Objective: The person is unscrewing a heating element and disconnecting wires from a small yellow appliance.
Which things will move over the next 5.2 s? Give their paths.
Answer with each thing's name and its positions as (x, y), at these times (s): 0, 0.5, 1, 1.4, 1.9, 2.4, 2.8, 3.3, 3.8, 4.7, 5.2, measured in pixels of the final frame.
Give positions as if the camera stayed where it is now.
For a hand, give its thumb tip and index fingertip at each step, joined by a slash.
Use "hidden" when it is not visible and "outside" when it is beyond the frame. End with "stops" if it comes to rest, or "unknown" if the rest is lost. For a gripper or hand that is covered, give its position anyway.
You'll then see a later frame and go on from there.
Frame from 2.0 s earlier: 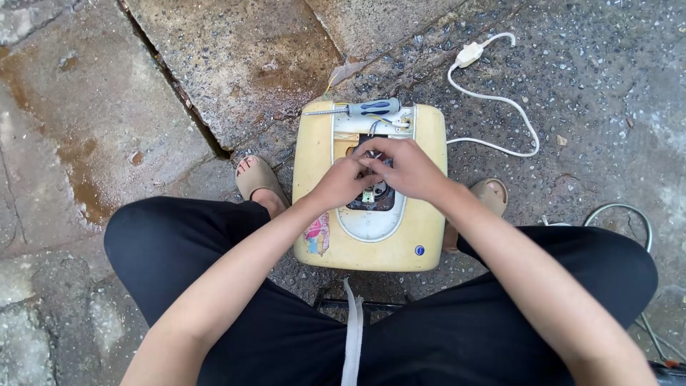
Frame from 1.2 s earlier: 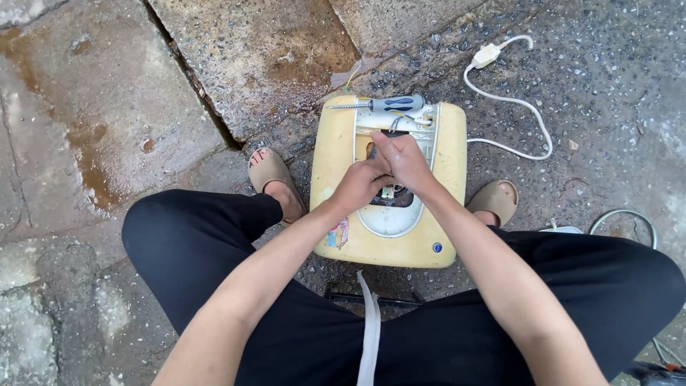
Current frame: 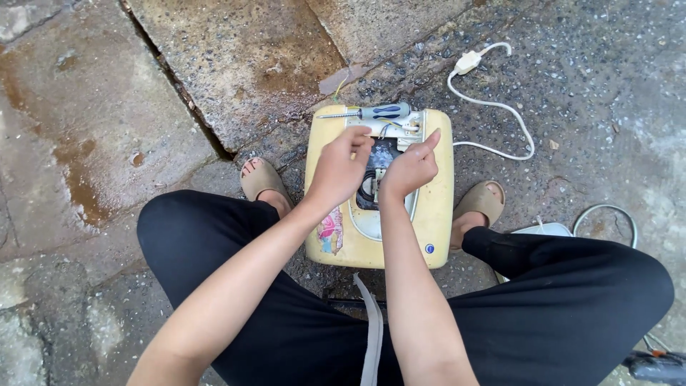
small dark metal socket wrench: hidden hidden (381, 175) (389, 180) (380, 159) (380, 168) (383, 169) (386, 163) (391, 171) (386, 171) (397, 173)
left hand: (367, 145)/(371, 132) (398, 180)/(392, 181) (391, 184)/(385, 190) (395, 187)/(377, 197) (399, 169)/(385, 185) (393, 172)/(382, 189) (392, 174)/(387, 185) (391, 182)/(388, 189) (391, 183)/(391, 186) (389, 185)/(389, 191) (397, 177)/(398, 185)
right hand: (437, 135)/(402, 153) (397, 155)/(413, 161) (400, 170)/(397, 169) (405, 171)/(407, 175) (396, 159)/(391, 158) (439, 155)/(430, 135) (442, 162)/(434, 153) (393, 163)/(391, 159) (402, 163)/(408, 182) (396, 174)/(401, 182) (406, 157)/(405, 160)

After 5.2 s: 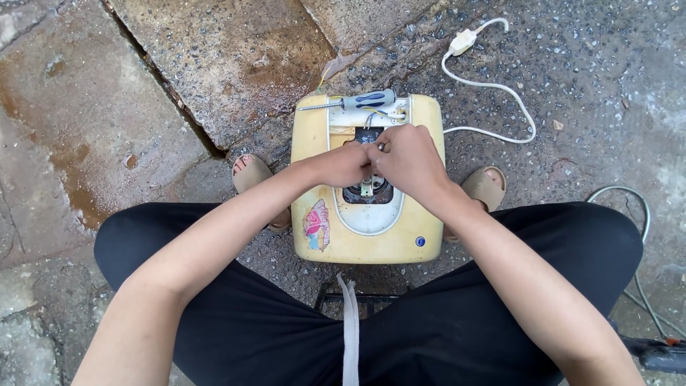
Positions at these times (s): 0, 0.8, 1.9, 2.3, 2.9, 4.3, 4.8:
left hand: (374, 167)/(376, 175) (377, 167)/(373, 174) (376, 178)/(375, 178) (375, 173)/(359, 179) (369, 166)/(365, 171) (382, 177)/(372, 180) (380, 177)/(372, 175)
right hand: (376, 146)/(377, 149) (374, 140)/(379, 143) (378, 161)/(381, 181) (367, 165)/(374, 169) (377, 163)/(370, 161) (386, 159)/(394, 174) (381, 157)/(385, 164)

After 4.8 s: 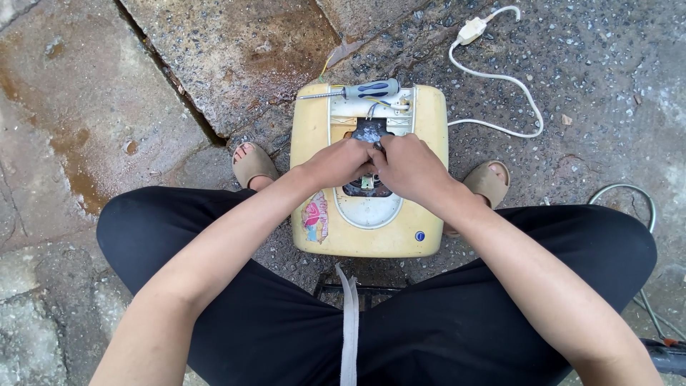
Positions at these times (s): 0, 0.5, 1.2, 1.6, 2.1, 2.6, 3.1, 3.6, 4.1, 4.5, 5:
small dark metal socket wrench: (374, 160) (374, 157) (373, 155) (372, 156) (375, 152) (374, 156) (372, 157) (376, 153) (375, 145) (373, 156) (375, 154)
left hand: (380, 170)/(372, 168) (381, 162)/(373, 167) (375, 166)/(365, 166) (378, 170)/(367, 168) (382, 164)/(372, 163) (378, 168)/(371, 167) (375, 169)/(371, 171) (377, 169)/(366, 165) (385, 157)/(375, 154) (377, 169)/(370, 166) (380, 169)/(369, 164)
right hand: (382, 150)/(385, 158) (380, 133)/(394, 159) (380, 136)/(389, 166) (377, 136)/(387, 162) (383, 130)/(393, 151) (378, 134)/(390, 159) (378, 138)/(390, 165) (379, 133)/(391, 153) (371, 118)/(385, 153) (373, 133)/(384, 161) (377, 132)/(391, 158)

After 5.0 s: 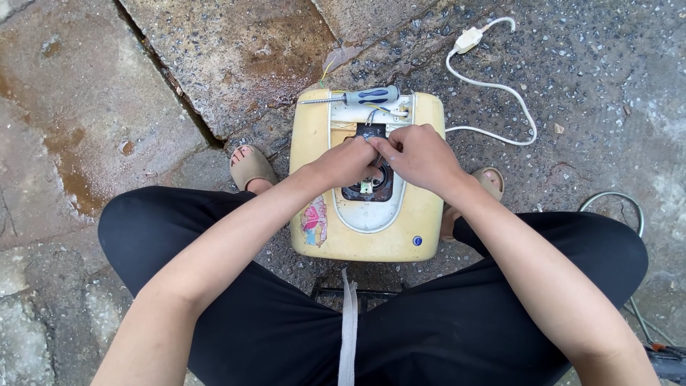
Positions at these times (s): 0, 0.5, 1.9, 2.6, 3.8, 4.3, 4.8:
right hand: (380, 138)/(393, 164) (374, 137)/(389, 163) (380, 140)/(392, 166) (373, 139)/(380, 168) (373, 143)/(382, 170) (372, 143)/(382, 171) (381, 139)/(394, 160)

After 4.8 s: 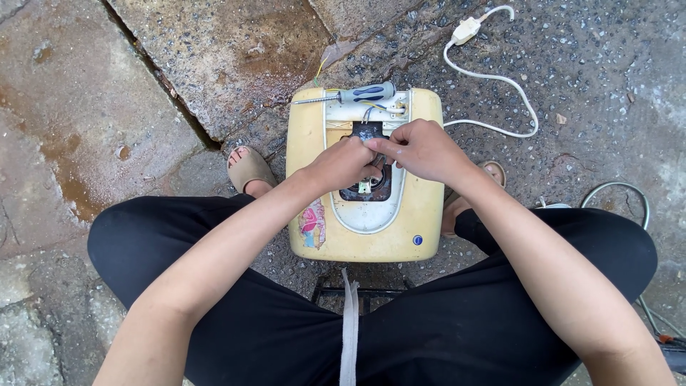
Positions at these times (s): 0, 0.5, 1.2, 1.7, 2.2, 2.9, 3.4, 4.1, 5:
left hand: (381, 174)/(366, 173) (383, 164)/(374, 163) (378, 174)/(366, 169) (389, 165)/(373, 163) (382, 173)/(371, 167) (379, 176)/(366, 170) (382, 167)/(369, 163) (381, 170)/(380, 157) (378, 176)/(377, 163)

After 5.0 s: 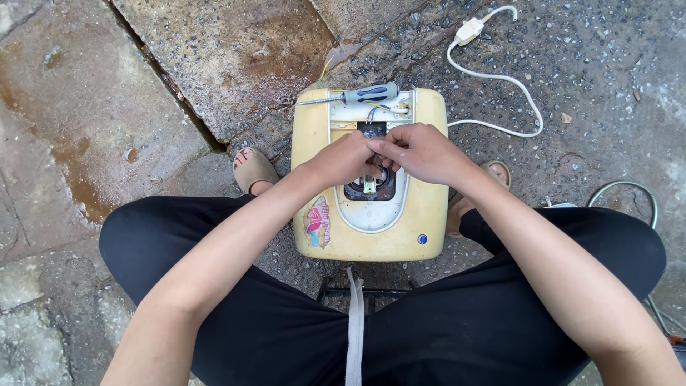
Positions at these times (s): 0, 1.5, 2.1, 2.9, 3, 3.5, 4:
right hand: (376, 141)/(382, 159) (376, 140)/(387, 158) (372, 138)/(382, 160) (378, 130)/(385, 154) (376, 131)/(383, 155) (378, 132)/(384, 158) (379, 125)/(382, 151)

